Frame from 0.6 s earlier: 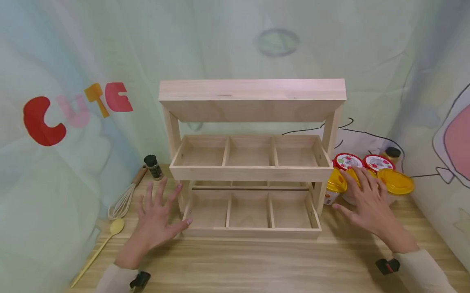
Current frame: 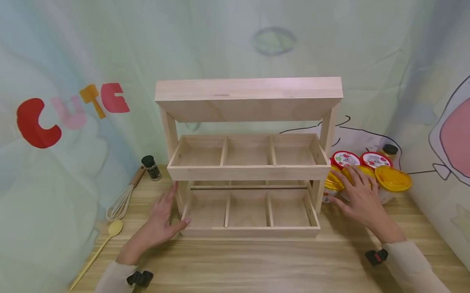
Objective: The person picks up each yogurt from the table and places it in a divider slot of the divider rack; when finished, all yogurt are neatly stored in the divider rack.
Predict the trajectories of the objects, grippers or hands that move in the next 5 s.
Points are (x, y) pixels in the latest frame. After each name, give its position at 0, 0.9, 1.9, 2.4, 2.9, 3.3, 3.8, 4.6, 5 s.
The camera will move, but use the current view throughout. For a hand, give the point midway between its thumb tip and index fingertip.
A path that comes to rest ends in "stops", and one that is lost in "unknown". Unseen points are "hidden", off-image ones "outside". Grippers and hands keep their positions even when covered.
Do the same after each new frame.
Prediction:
yellow-lidded yogurt cup: (332, 185) (332, 184) (351, 197) (333, 208) (310, 208) (292, 206) (271, 206) (239, 204) (231, 203)
right hand: (320, 184) (320, 185) (345, 199) (328, 209) (305, 208) (286, 205) (265, 204) (234, 203) (226, 200)

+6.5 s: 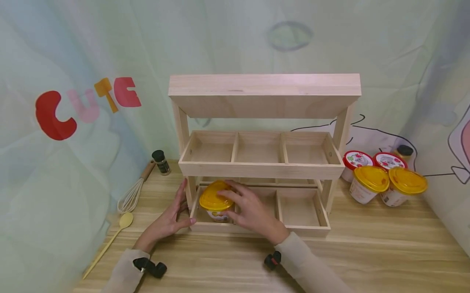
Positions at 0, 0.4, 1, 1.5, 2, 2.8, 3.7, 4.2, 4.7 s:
right hand: (211, 203) (215, 203) (244, 205) (265, 202) (283, 203) (311, 205) (342, 202) (355, 196) (359, 192)

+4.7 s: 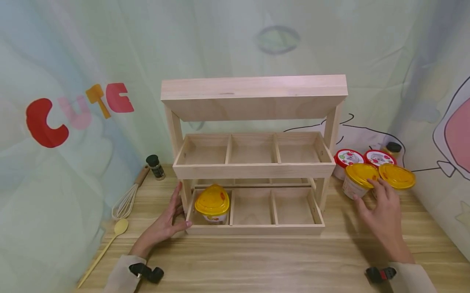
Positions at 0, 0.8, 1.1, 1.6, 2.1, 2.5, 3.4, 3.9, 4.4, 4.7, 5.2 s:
yellow-lidded yogurt cup: (360, 181) (360, 181) (359, 181) (360, 181) (360, 181) (360, 181) (359, 181) (359, 183) (362, 187) (361, 193) (353, 201)
right hand: (351, 189) (349, 182) (348, 182) (348, 179) (347, 181) (347, 180) (349, 179) (351, 182) (354, 187) (354, 192) (347, 199)

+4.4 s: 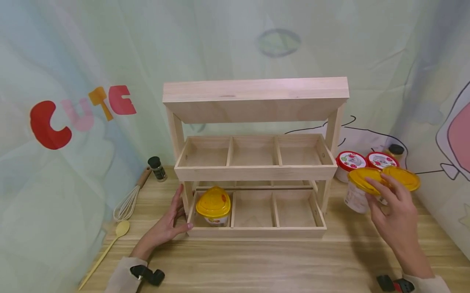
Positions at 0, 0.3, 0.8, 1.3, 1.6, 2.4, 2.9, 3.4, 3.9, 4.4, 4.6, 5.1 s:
yellow-lidded yogurt cup: (363, 190) (363, 196) (355, 203) (346, 209) (342, 211) (325, 209) (313, 205) (297, 204) (283, 202) (271, 200) (266, 201) (259, 203)
right hand: (356, 189) (356, 194) (349, 201) (341, 209) (336, 211) (321, 207) (309, 203) (294, 202) (280, 201) (268, 201) (263, 202) (254, 208)

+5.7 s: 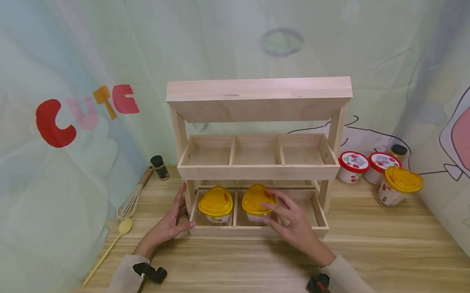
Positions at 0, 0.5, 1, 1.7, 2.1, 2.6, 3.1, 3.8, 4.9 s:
right hand: (254, 212) (270, 212) (291, 210) (316, 202) (325, 197) (339, 192) (357, 182) (369, 177) (383, 174)

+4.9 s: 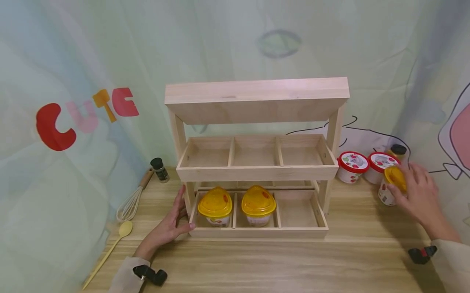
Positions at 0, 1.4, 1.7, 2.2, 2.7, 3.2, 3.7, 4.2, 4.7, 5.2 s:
yellow-lidded yogurt cup: (395, 185) (396, 185) (395, 185) (395, 185) (395, 186) (386, 187) (378, 189) (366, 191) (360, 196) (351, 200)
right hand: (382, 174) (378, 177) (378, 179) (379, 180) (383, 181) (373, 182) (366, 184) (353, 191) (347, 195) (339, 199)

